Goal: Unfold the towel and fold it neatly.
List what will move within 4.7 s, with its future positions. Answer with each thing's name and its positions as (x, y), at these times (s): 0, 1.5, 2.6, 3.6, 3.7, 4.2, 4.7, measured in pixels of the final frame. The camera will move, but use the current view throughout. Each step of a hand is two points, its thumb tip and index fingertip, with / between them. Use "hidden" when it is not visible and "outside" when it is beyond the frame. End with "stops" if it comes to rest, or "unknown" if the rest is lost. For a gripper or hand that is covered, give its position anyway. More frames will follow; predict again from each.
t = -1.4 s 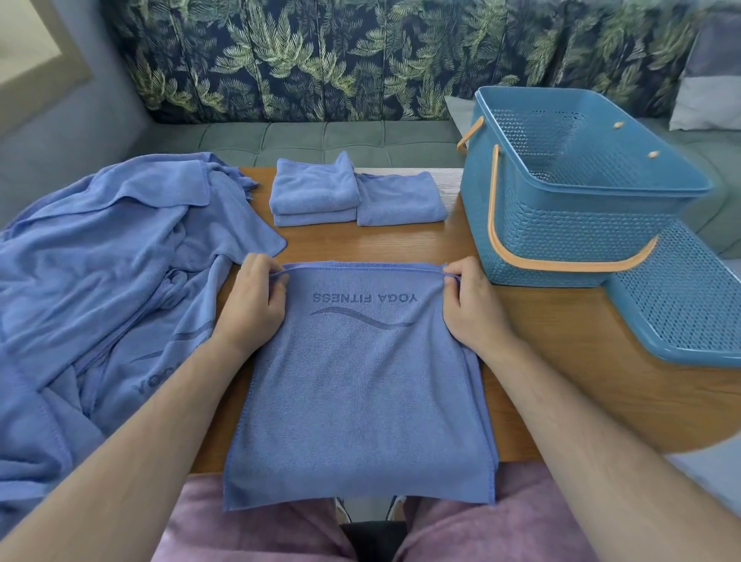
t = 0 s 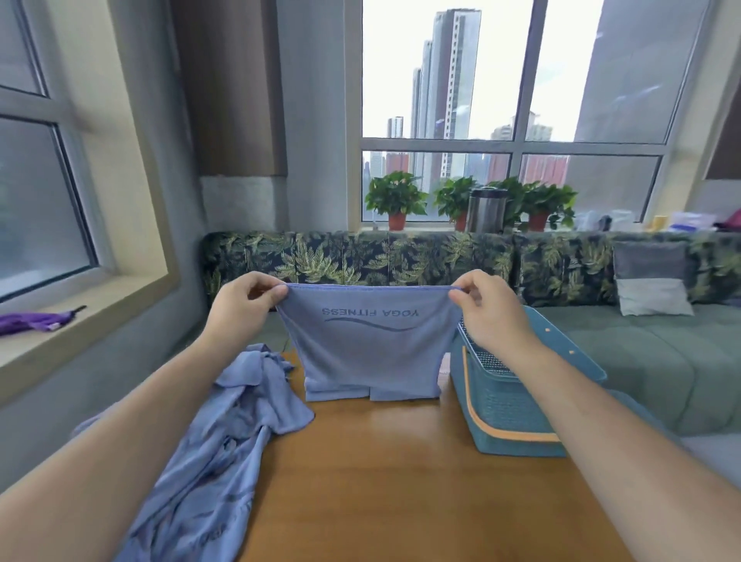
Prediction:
blue Yoga Fitness towel: (370, 336) (376, 478) (372, 484) (376, 494) (376, 494) (371, 492) (380, 478)
left hand: (282, 289)/(284, 290) (350, 440)/(349, 429) (357, 498)/(355, 486) outside outside (324, 457)/(327, 471) (362, 449)/(363, 450)
right hand: (455, 291)/(454, 296) (414, 443)/(411, 424) (390, 489)/(377, 481) outside/(422, 559) outside/(422, 552) (419, 467)/(417, 470) (409, 438)/(405, 425)

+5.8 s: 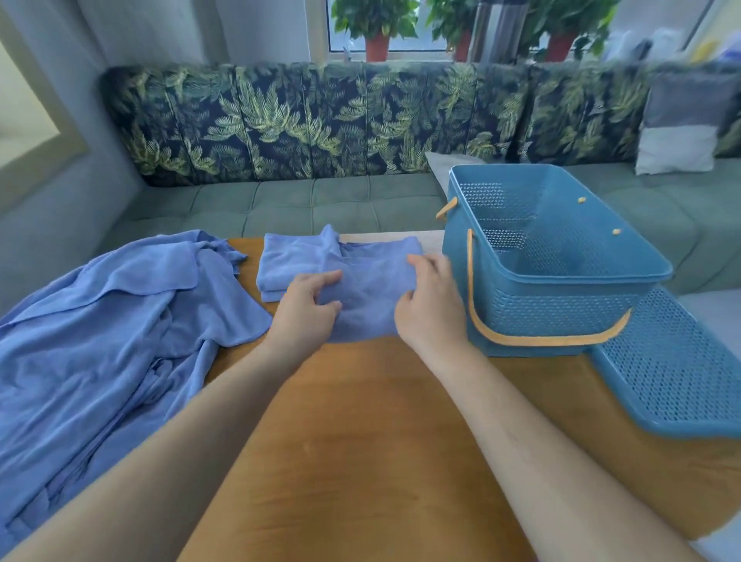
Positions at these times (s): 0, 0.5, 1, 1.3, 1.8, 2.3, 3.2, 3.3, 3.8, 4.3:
blue Yoga Fitness towel: (370, 290) (379, 257) (391, 260) stops
blue Yoga Fitness towel: (122, 278) (122, 278) (122, 278) (122, 278) (122, 278) (153, 308) (322, 435) (324, 433) (316, 438) (286, 342)
left hand: (334, 300)/(338, 268) (353, 258)/(357, 251) (356, 267)/(361, 262) (273, 274)/(285, 264) (80, 319)/(80, 288) (132, 309)/(135, 315) (324, 381)/(317, 401) (321, 381)/(313, 384) (311, 346)/(295, 359) (124, 177)/(102, 200)
right hand: (417, 296)/(411, 257) (401, 254)/(402, 230) (375, 260)/(376, 240) (286, 268)/(282, 256) (147, 324)/(147, 299) (120, 273)/(122, 309) (419, 375)/(433, 380) (427, 389)/(449, 391) (431, 388)/(444, 411) (453, 201)/(470, 187)

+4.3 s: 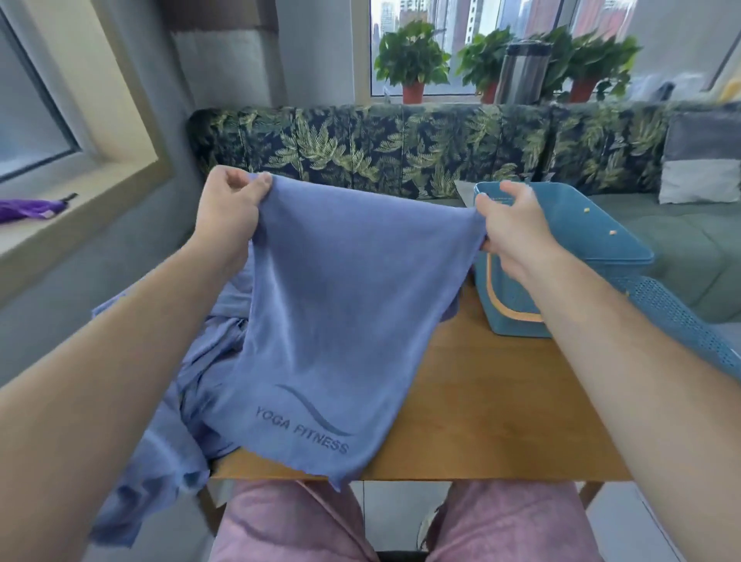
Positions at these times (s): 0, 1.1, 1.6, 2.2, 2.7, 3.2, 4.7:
blue Yoga Fitness towel: (342, 307) (347, 314) (369, 295) (389, 243) (389, 325) (389, 332) (397, 421)
left hand: (265, 171)/(252, 184) (269, 215)/(269, 206) (280, 208)/(280, 182) (304, 174)/(300, 174) (331, 370)/(329, 365) (332, 375)/(332, 376) (346, 327)/(347, 313)
right hand: (474, 193)/(486, 187) (469, 218)/(457, 218) (488, 213)/(469, 214) (477, 177)/(459, 175) (459, 375)/(443, 365) (456, 369)/(455, 379) (445, 331)/(447, 320)

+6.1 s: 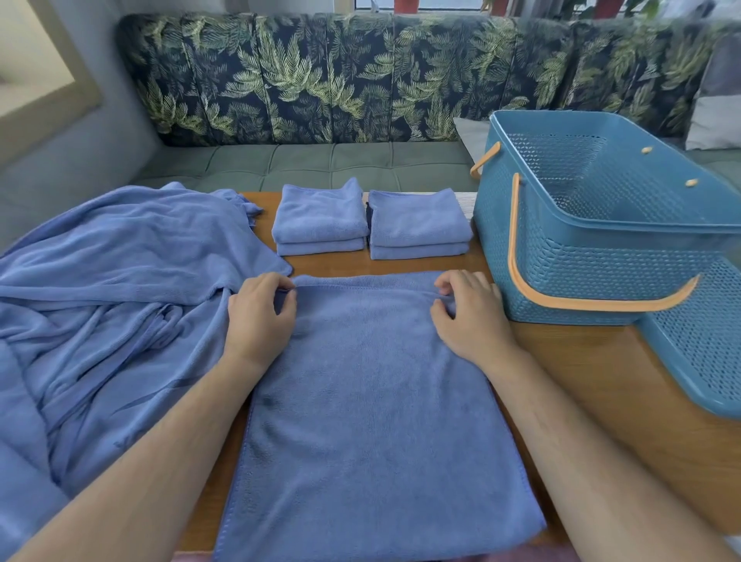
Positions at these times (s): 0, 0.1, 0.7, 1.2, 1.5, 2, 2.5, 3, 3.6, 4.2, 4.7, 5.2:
blue Yoga Fitness towel: (376, 411) (376, 410) (376, 409) (380, 403) (379, 399) (373, 396) (346, 339) (319, 148) (380, 461) (372, 376) (365, 381) (366, 375)
left hand: (290, 293)/(293, 291) (289, 292)/(292, 290) (288, 290)/(290, 289) (286, 283)/(287, 282) (281, 285)/(279, 288) (265, 272)/(256, 281) (177, 155)/(142, 167) (87, 10)/outside (227, 438)/(213, 440) (270, 322)/(257, 324) (297, 341)/(307, 326) (302, 320)/(296, 310)
right hand: (440, 303)/(441, 293) (439, 304)/(439, 296) (450, 289)/(445, 282) (436, 276)/(437, 269) (442, 269)/(442, 272) (449, 272)/(454, 276) (506, 177)/(528, 175) (547, 44)/(556, 33) (553, 454)/(555, 460) (469, 319)/(467, 323) (408, 341)/(392, 315) (433, 328)/(428, 298)

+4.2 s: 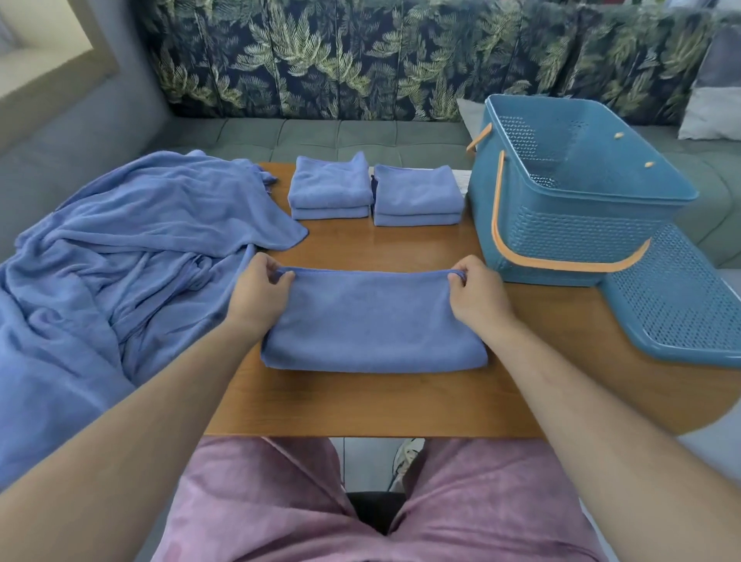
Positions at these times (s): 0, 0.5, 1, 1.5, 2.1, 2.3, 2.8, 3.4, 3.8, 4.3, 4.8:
blue Yoga Fitness towel: (373, 320) (367, 324) (368, 319) (371, 317) (377, 309) (368, 324) (366, 337) (363, 329) (361, 312) (364, 311) (348, 251)
left hand: (288, 271)/(278, 274) (312, 287)/(319, 278) (316, 271)/(310, 263) (325, 289)/(326, 266) (345, 309)/(340, 296) (344, 349)/(330, 337) (317, 441)/(328, 407) (317, 320)/(310, 328) (317, 262)/(309, 255) (343, 311)/(329, 287) (315, 238)/(318, 214)
right hand: (457, 275)/(455, 279) (405, 292)/(391, 271) (425, 282)/(423, 257) (422, 297)/(430, 273) (386, 332)/(383, 315) (398, 352)/(393, 342) (427, 443)/(407, 401) (419, 322)/(420, 313) (408, 272)/(415, 258) (395, 311)/(402, 286) (395, 243)/(381, 221)

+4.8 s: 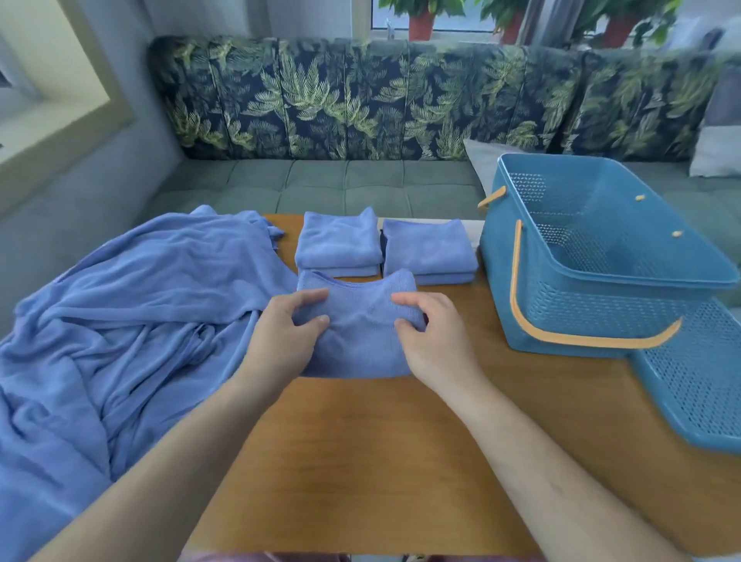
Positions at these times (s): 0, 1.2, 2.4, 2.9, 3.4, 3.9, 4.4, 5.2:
blue Yoga Fitness towel: (358, 327) (336, 233) stops
blue Yoga Fitness towel: (168, 276) (168, 276) (194, 331) (361, 401) (371, 407) (365, 393) (353, 402) (350, 405)
left hand: (323, 315)/(326, 289) (278, 232)/(283, 223) (260, 297)/(264, 302) (376, 375)/(357, 382) (393, 374)/(382, 398) (372, 333)/(359, 363) (378, 332)/(368, 344) (335, 325)/(329, 323)
right hand: (408, 320)/(392, 296) (293, 238)/(291, 232) (278, 288)/(279, 302) (427, 364)/(436, 360) (418, 370)/(428, 379) (417, 355)/(422, 356) (417, 354)/(408, 333) (423, 342)/(429, 346)

